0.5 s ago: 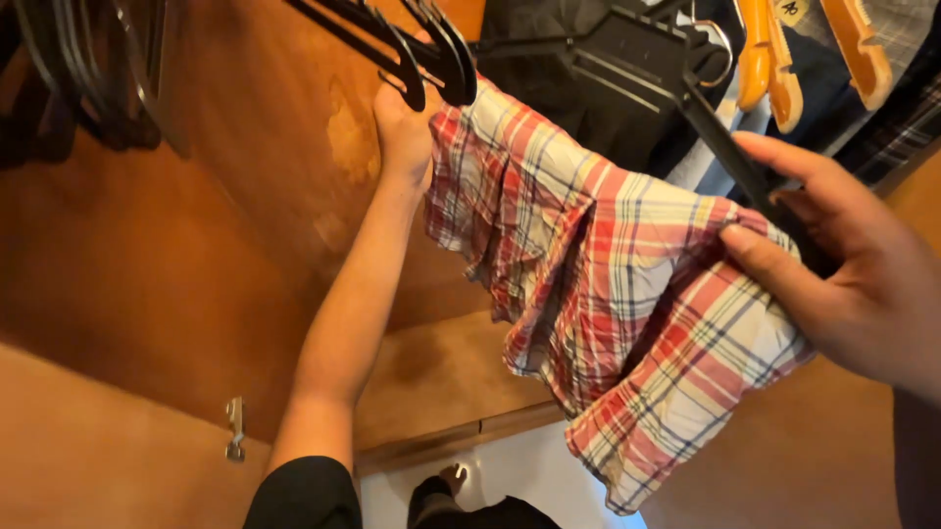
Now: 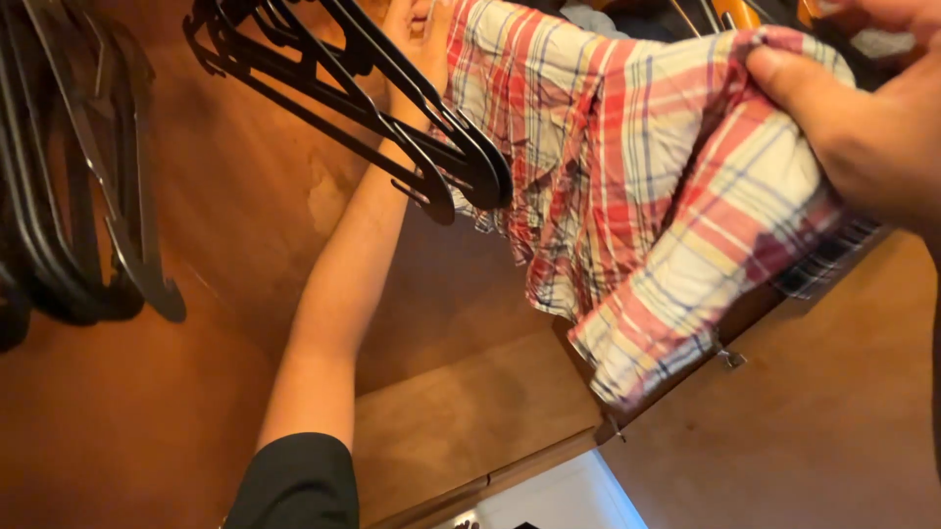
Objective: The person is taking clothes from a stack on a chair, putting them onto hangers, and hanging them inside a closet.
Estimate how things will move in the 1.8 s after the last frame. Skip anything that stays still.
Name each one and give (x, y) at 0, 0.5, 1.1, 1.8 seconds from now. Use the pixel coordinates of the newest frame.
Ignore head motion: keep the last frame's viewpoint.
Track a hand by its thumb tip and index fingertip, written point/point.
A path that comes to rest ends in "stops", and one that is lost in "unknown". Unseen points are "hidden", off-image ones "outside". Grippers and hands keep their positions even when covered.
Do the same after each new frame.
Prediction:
red and white plaid shorts: (640, 184) (483, 3) outside outside
black plastic hanger: (713, 115) outside outside outside
right hand: (752, 55)/outside outside outside outside

